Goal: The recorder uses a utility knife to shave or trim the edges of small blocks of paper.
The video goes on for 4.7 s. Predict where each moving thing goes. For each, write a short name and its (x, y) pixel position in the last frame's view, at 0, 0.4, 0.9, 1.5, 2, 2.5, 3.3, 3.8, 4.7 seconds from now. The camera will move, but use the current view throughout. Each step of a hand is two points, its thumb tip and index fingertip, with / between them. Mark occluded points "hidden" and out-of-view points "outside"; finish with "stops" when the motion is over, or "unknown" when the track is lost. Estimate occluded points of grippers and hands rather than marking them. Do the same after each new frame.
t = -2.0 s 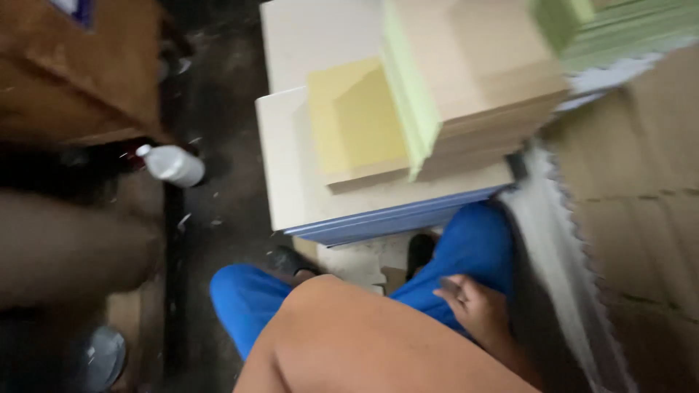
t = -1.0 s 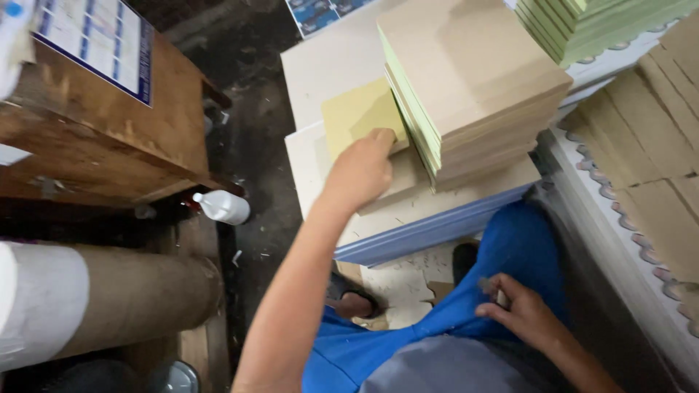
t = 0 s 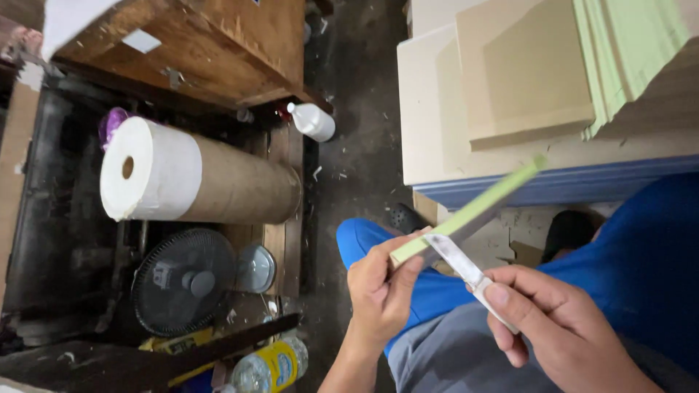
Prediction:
utility knife with white handle: (472, 278) (470, 297) (446, 288) (440, 295) (492, 277) (479, 241) (473, 274) (477, 296) (467, 284)
yellow paper pad with green spine: (467, 216) (477, 227) (499, 240) (490, 236) (466, 221) (492, 238) (513, 248) (507, 244) (512, 248)
left hand: (416, 254)/(413, 238) (429, 267)/(424, 244) (435, 285)/(442, 268) (442, 282)/(449, 256) (440, 269)/(432, 244) (445, 274)/(443, 247) (461, 283)/(455, 265) (457, 276)/(456, 253) (458, 282)/(461, 259)
right hand: (497, 291)/(480, 293) (496, 314)/(486, 313) (471, 308)/(454, 302) (464, 316)/(450, 315) (486, 317)/(489, 287) (470, 264)/(465, 266) (484, 274)/(469, 296) (499, 307)/(492, 325) (487, 292)/(474, 310)

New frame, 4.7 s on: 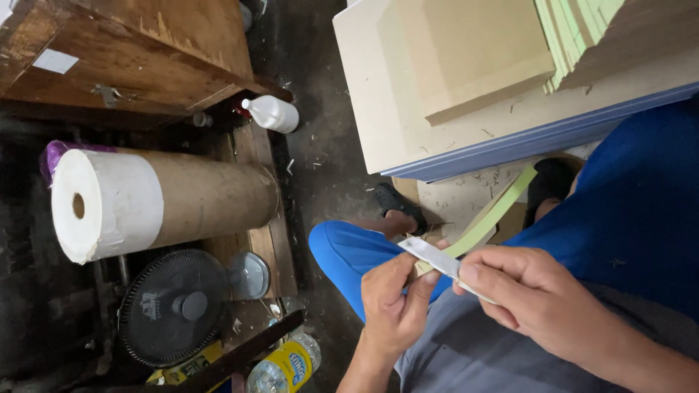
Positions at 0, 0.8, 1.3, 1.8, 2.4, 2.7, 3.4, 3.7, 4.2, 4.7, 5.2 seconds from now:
utility knife with white handle: (449, 266) (483, 270) (464, 291) (460, 294) (462, 296) (461, 297) (456, 292) (453, 286) (451, 269) (442, 265) (500, 223)
yellow paper pad with green spine: (481, 223) (465, 215) (446, 204) (449, 202) (454, 203) (455, 206) (454, 207) (451, 208) (441, 216) (443, 212) (443, 219)
left hand: (437, 269)/(435, 244) (433, 260)/(403, 250) (420, 252)/(413, 250) (420, 254)/(412, 247) (426, 257)/(418, 250) (429, 258)/(420, 250) (432, 259)/(425, 248) (436, 262)/(423, 251) (440, 271)/(428, 255) (438, 274)/(427, 257) (431, 257)/(419, 258)
right hand: (469, 271)/(462, 291) (504, 273)/(494, 293) (478, 303)/(482, 328) (468, 309)/(474, 328) (473, 310)/(476, 331) (469, 310)/(472, 328) (463, 309)/(456, 318) (459, 303)/(450, 314) (454, 284)/(435, 292) (451, 281)/(436, 307) (493, 262)/(494, 248)

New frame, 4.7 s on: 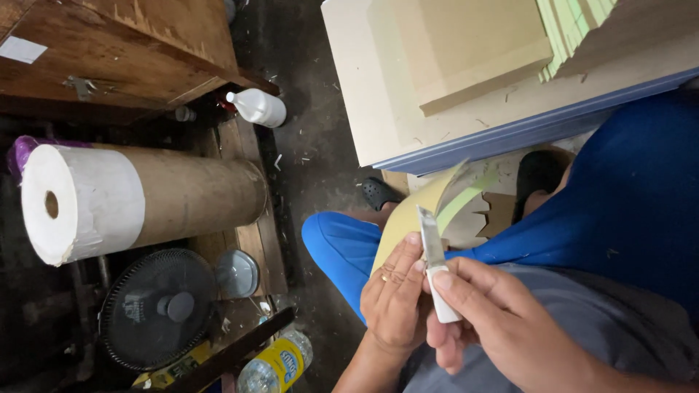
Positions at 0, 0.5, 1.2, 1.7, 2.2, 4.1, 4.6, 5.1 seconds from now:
utility knife with white handle: (436, 263) (492, 218) (473, 195) (501, 247) (522, 226) (454, 134) (537, 185) (521, 190)
yellow paper pad with green spine: (435, 210) (435, 217) (420, 224) (415, 230) (404, 217) (430, 244) (464, 177) (461, 212)
left hand: (432, 273)/(420, 256) (424, 256)/(412, 258) (432, 256)/(404, 239) (429, 252)/(371, 227) (425, 253)/(373, 221) (376, 183)/(386, 168) unknown
right hand: (445, 279)/(431, 306) (487, 258)/(487, 244) (445, 209)/(440, 210) (455, 234)/(430, 228) (464, 210)/(452, 197) (426, 174)/(417, 176) (500, 178)/(484, 160) (489, 203)/(478, 186)

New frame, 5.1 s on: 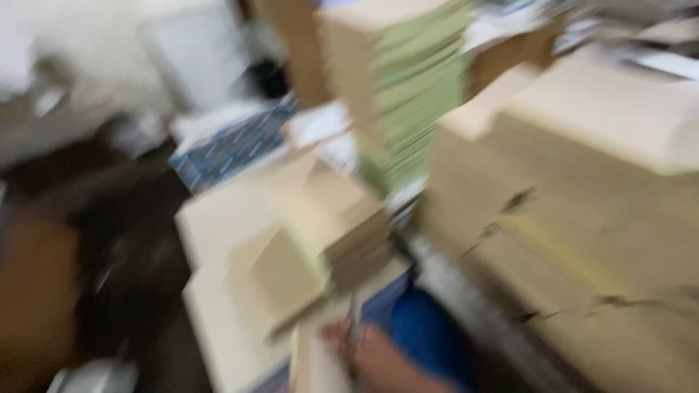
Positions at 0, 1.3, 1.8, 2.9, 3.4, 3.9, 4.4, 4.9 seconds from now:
utility knife with white handle: (353, 331) outside outside (286, 388) outside outside outside outside
yellow paper pad with green spine: (315, 362) (242, 387) (259, 384) outside outside outside (255, 387) (268, 384)
right hand: (333, 348)/(324, 335) outside outside outside outside outside outside outside

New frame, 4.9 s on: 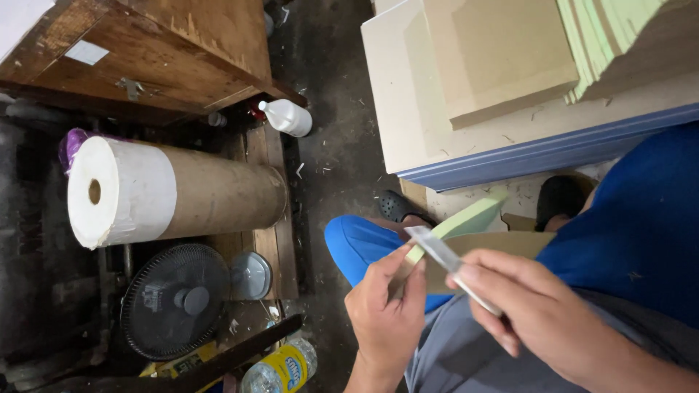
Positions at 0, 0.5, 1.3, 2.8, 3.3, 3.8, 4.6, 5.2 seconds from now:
utility knife with white handle: (452, 265) (461, 303) (446, 277) hidden hidden hidden hidden hidden
yellow paper pad with green spine: (457, 231) (447, 231) (449, 229) hidden hidden outside hidden hidden
left hand: (420, 265)/(407, 250) (414, 261)/(408, 247) (424, 270)/(417, 251) (664, 335)/outside unknown
right hand: (470, 273)/(461, 290) (471, 310)/(471, 333) (455, 289)/(442, 301) (562, 268)/(550, 265) unknown

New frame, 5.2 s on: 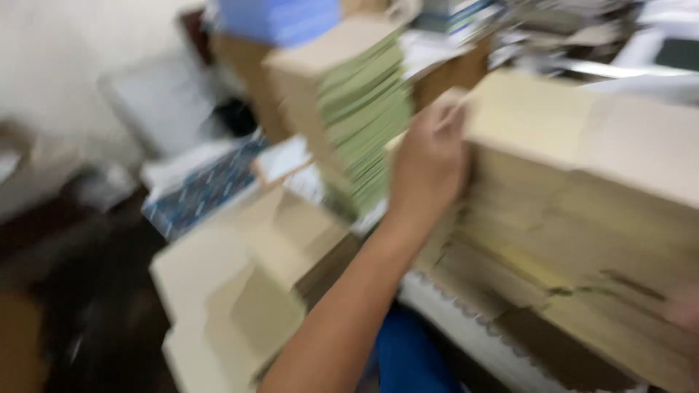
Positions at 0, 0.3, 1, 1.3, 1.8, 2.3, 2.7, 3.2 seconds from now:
tan paper pad with green spine: (253, 322) (253, 322) (228, 279) (219, 278) outside outside outside outside
left hand: (459, 124)/(466, 103) (353, 177)/(348, 154) (286, 319)/(266, 287) (260, 314)/(263, 280) outside outside outside outside

